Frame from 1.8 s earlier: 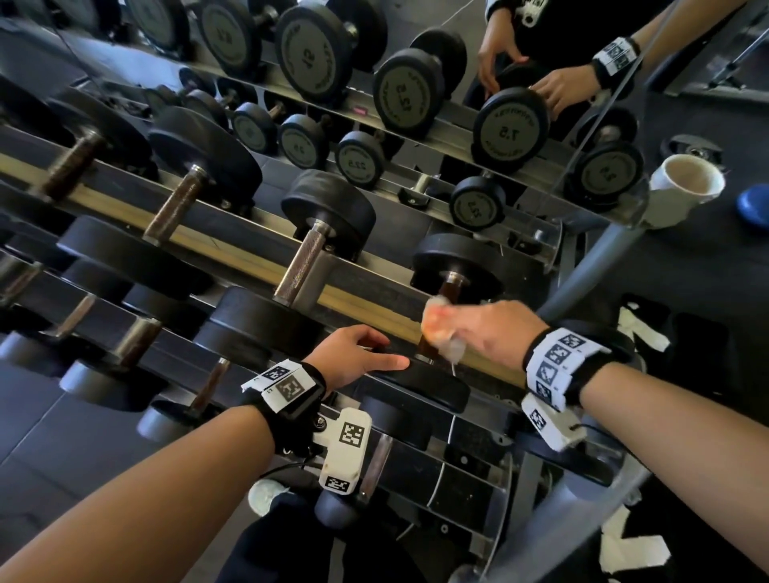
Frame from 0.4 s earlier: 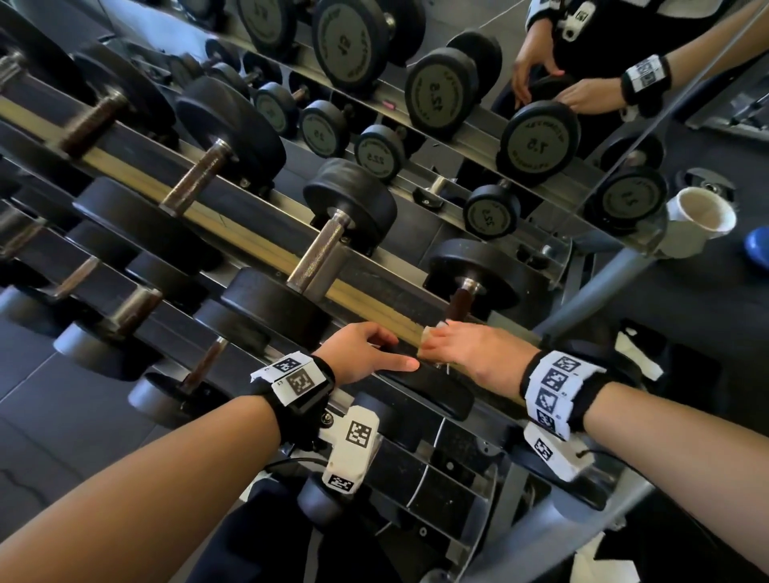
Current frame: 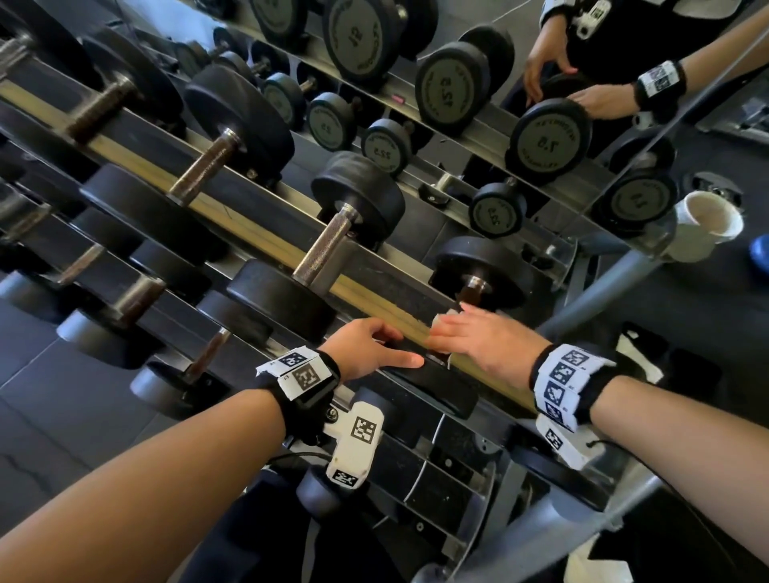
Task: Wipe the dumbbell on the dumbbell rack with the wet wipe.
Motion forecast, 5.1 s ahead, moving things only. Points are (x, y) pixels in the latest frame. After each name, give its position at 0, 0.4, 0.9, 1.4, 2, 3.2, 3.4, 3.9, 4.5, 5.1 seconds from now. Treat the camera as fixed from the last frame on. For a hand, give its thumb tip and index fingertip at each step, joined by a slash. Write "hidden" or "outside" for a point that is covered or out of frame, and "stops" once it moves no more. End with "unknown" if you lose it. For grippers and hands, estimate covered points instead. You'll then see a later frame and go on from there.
crumpled stained wet wipe: (437, 327) (431, 333) hidden hidden (451, 327) (447, 338) (474, 321) (586, 376) (586, 412) (565, 435)
left hand: (421, 361)/(401, 339) (421, 361)/(402, 337) (420, 359)/(402, 327) (418, 359)/(399, 321) (418, 358)/(402, 326) (422, 360)/(403, 329) (421, 360)/(402, 327) (481, 357)/(506, 324) (558, 472)/(531, 436) (557, 475)/(530, 441)
right hand: (471, 352)/(425, 338) (468, 364)/(420, 351) (452, 348)/(425, 342) (449, 349)/(433, 332) (459, 327)/(437, 308) (457, 348)/(432, 328) (489, 342)/(472, 301) (603, 372)/(583, 350) (593, 421)/(576, 403) (578, 453)/(552, 441)

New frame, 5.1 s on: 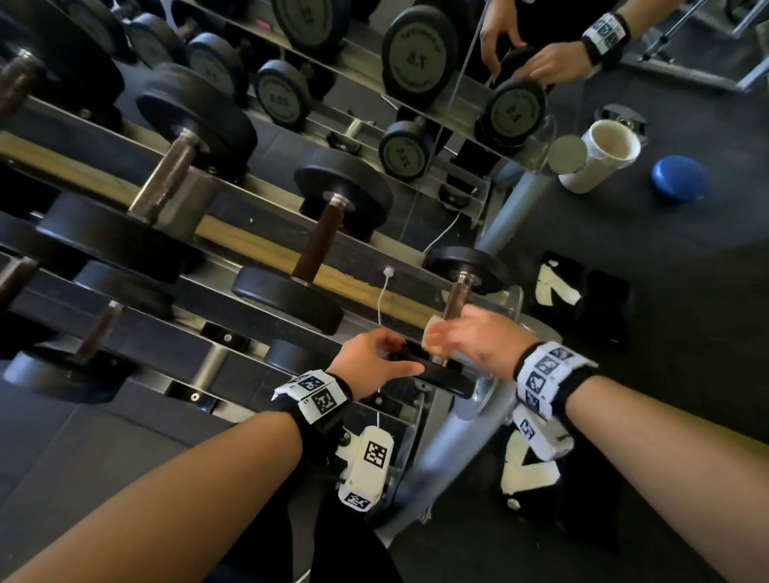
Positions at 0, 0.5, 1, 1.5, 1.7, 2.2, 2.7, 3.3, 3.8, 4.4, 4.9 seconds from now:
crumpled stained wet wipe: (434, 335) (436, 331) (436, 332) (445, 344) (481, 323) (459, 321) (461, 300) (459, 301) (468, 324) (454, 354) (461, 340)
left hand: (421, 369)/(405, 347) (419, 367)/(403, 344) (417, 368)/(403, 344) (418, 367)/(404, 345) (418, 366)/(406, 344) (417, 366)/(404, 345) (420, 365)/(407, 343) (421, 368)/(413, 351) (419, 367)/(409, 354) (421, 368)/(408, 343) (455, 352)/(457, 318)
right hand: (443, 348)/(425, 344) (456, 338)/(426, 333) (440, 341)/(427, 345) (457, 352)/(437, 343) (489, 320)/(484, 301) (463, 319)/(457, 302) (465, 301)/(451, 298) (455, 307)/(453, 294) (471, 319)/(457, 312) (462, 359)/(453, 347) (461, 323)/(481, 312)

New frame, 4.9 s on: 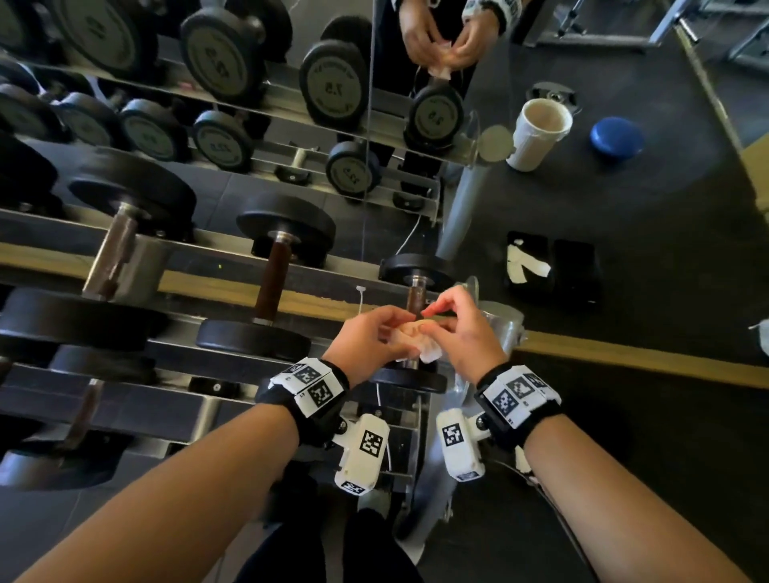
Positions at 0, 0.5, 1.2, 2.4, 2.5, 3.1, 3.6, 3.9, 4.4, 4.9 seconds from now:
crumpled stained wet wipe: (419, 341) (392, 330) (405, 303) (393, 302) (408, 303) (403, 345) (400, 326) (396, 326) (400, 313) (418, 338)
left hand: (417, 354)/(413, 322) (383, 329)/(382, 332) (408, 301)/(409, 288) (386, 300)/(397, 285) (402, 302)/(411, 283) (384, 349)/(402, 354) (396, 336)/(415, 324) (389, 324)/(405, 318) (395, 310)/(410, 306) (390, 361)/(422, 353)
right hand: (416, 327)/(430, 312) (422, 339)/(421, 324) (428, 380)/(431, 367) stops

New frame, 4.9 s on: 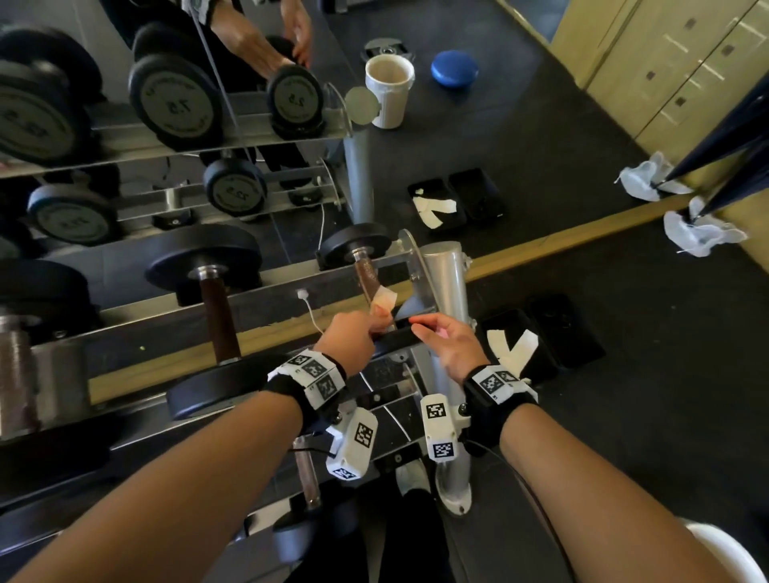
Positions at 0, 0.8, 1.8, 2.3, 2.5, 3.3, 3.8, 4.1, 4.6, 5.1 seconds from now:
crumpled stained wet wipe: (383, 303) (325, 440) (307, 535) (306, 467) (282, 477) (295, 479) (293, 471) (294, 486) (293, 477) (292, 480)
left hand: (369, 336)/(393, 315) (314, 439)/(316, 437) (275, 552)/(246, 545) (303, 519)/(282, 509) (309, 519)/(285, 503) (307, 526)/(279, 512) (302, 536)/(269, 519) (301, 536)/(269, 520) (303, 540)/(274, 523) (315, 554)/(279, 525)
right hand: (415, 330)/(411, 322) (371, 401)/(338, 384) (301, 524)/(302, 521) (302, 467)/(296, 467) (289, 474)/(282, 475) (310, 475)/(293, 486) (306, 470)/(289, 476) (304, 482)/(294, 488) (302, 473)/(291, 480) (304, 473)/(289, 482)

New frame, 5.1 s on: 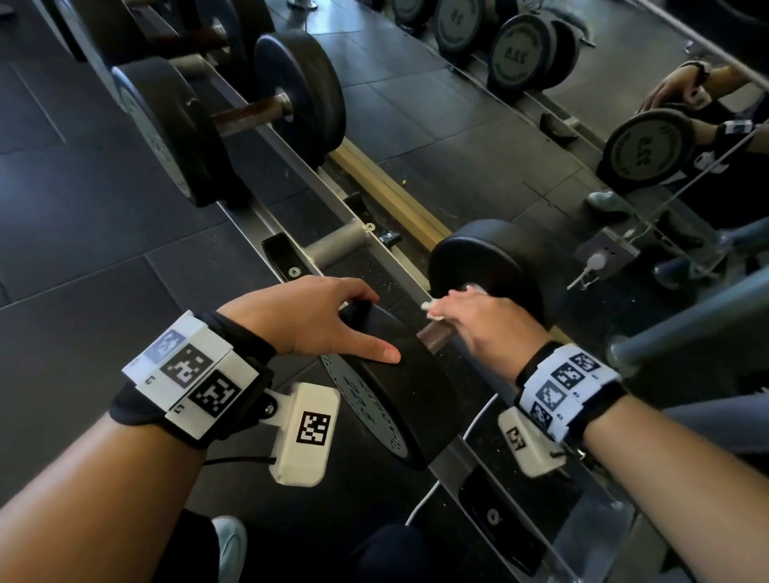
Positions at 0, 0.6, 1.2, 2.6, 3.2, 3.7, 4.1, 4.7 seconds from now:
crumpled stained wet wipe: (433, 310) (420, 332) (432, 328) (455, 346) (452, 353) (462, 344) (477, 337) (475, 331)
right hand: (452, 323)/(425, 308) (431, 380)/(409, 330) (466, 361)/(435, 322) (461, 353)/(458, 327) (450, 365)/(442, 339) (462, 347)/(459, 325) (484, 343)/(480, 317) (479, 338)/(473, 309)

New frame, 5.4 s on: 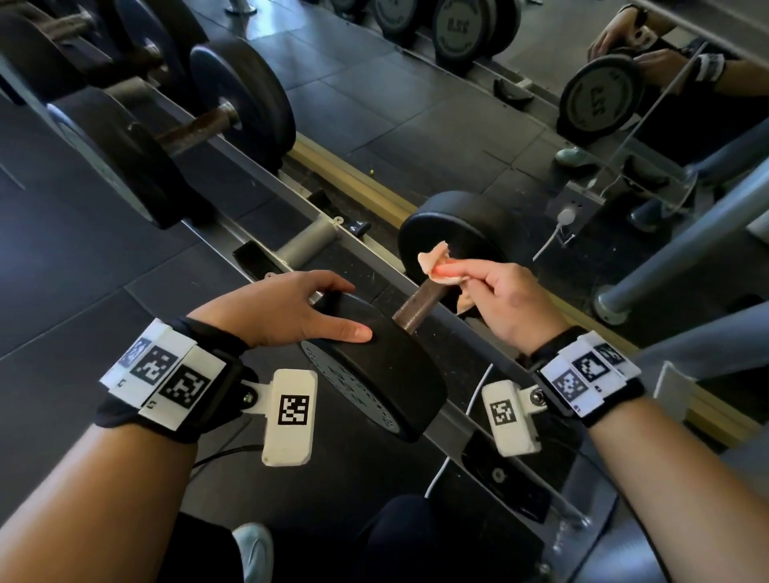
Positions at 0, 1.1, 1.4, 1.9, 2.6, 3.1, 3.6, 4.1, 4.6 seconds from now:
crumpled stained wet wipe: (442, 269) (396, 303) (410, 292) (395, 303) (406, 289) (417, 283) (423, 284) (322, 176) (204, 90)
left hand: (369, 333)/(361, 288) (369, 330)/(362, 285) (369, 331)/(363, 285) (367, 330)/(364, 285) (365, 326)/(360, 274) (368, 326)/(355, 273) (368, 330)/(360, 273) (256, 176)/(265, 150) (133, 97)/(130, 62)
right hand: (464, 278)/(436, 266) (409, 317)/(389, 308) (407, 312)/(402, 295) (418, 312)/(386, 308) (442, 310)/(395, 285) (447, 304)/(406, 280) (444, 311)/(403, 284) (341, 182)/(308, 178) (195, 69)/(187, 81)

